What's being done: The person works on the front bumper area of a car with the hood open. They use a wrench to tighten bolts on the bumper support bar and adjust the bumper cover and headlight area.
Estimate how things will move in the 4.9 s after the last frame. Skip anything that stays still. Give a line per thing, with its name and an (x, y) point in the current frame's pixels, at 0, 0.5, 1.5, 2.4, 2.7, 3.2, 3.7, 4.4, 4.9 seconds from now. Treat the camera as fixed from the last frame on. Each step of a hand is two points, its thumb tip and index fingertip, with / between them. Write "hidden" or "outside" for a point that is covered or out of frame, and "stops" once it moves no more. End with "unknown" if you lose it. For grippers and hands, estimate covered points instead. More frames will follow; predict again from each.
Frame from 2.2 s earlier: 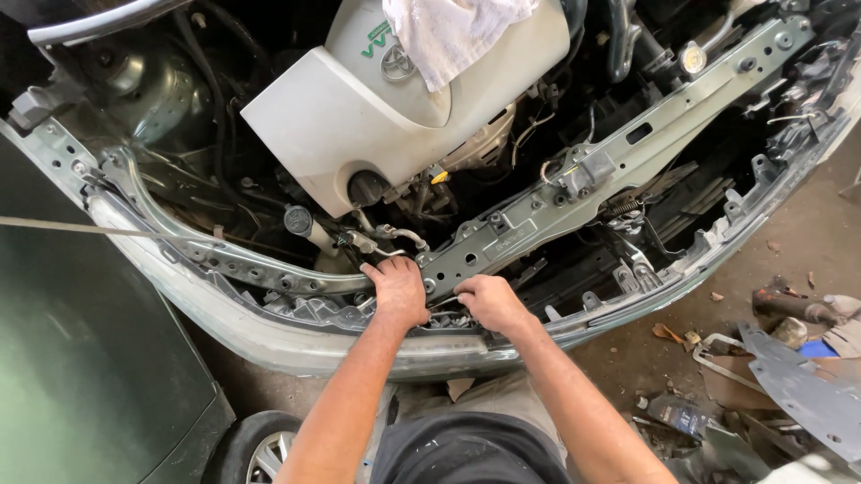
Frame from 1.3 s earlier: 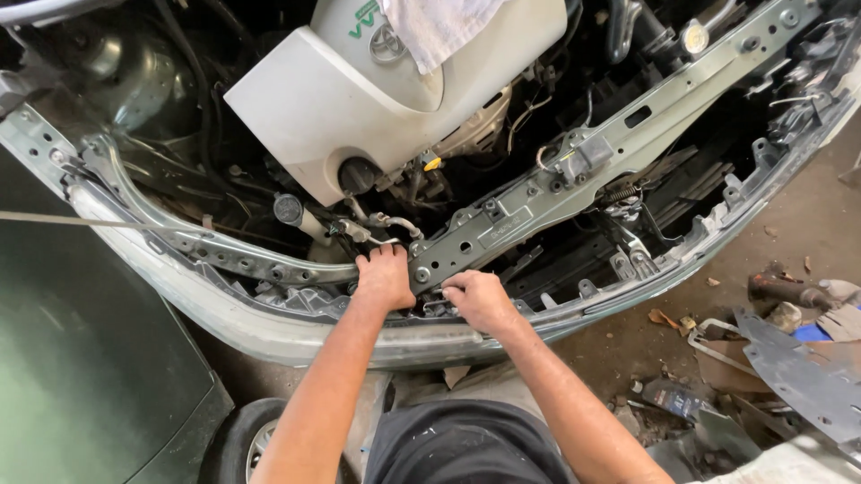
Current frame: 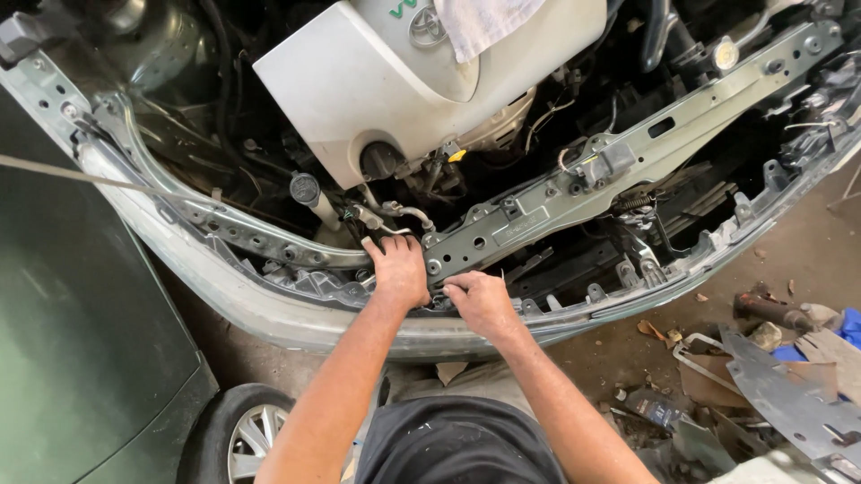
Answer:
left hand: (419, 295)/(406, 238) (417, 283)/(404, 237) (419, 288)/(404, 237) (421, 295)/(405, 239) (412, 264)/(403, 236) (419, 294)/(405, 237) (416, 283)/(404, 236) (397, 261)/(396, 253) (291, 272)/(222, 283)
right hand: (447, 290)/(447, 282) (435, 304)/(431, 292) (438, 299)/(432, 292) (452, 290)/(448, 283) (428, 306)/(426, 296) (439, 301)/(436, 291) (464, 281)/(461, 276) (469, 276)/(465, 273) (450, 302)/(457, 298)

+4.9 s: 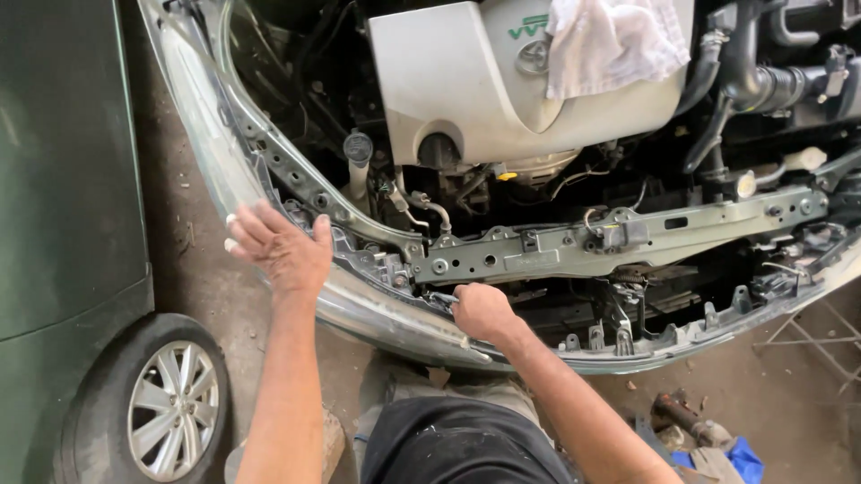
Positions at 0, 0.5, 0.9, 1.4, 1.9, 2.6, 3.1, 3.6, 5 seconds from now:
small metal wrench: (451, 298) (442, 289) (440, 292) (438, 291) (443, 284) (450, 272) (447, 274) (438, 283) (425, 249)
right hand: (454, 305)/(460, 304) (444, 291)/(457, 297) (440, 291)/(453, 299) (436, 288)/(448, 295) (452, 284)/(465, 289) (454, 285)/(453, 285) (437, 282)/(440, 280) (426, 282)/(434, 284) (441, 276)/(447, 273)

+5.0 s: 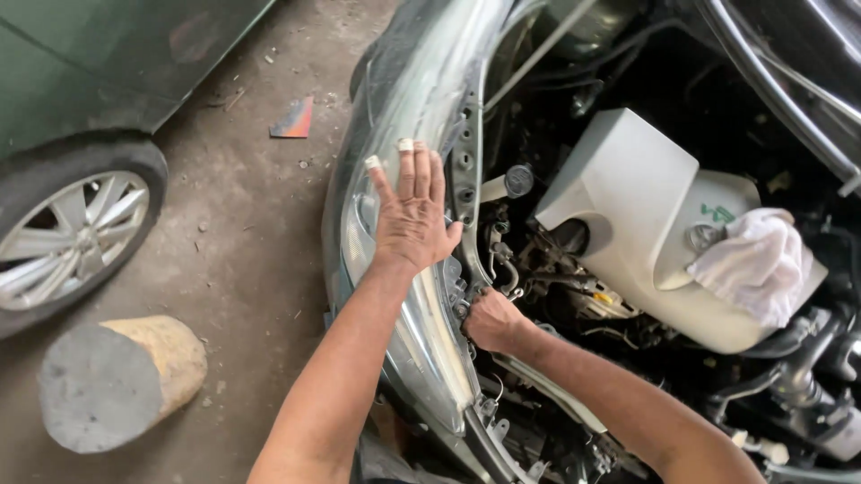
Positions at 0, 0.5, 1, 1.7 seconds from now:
small metal wrench: (484, 297) (509, 303) (499, 296) (497, 295)
right hand: (481, 330)/(488, 330) (475, 331)/(477, 332) stops

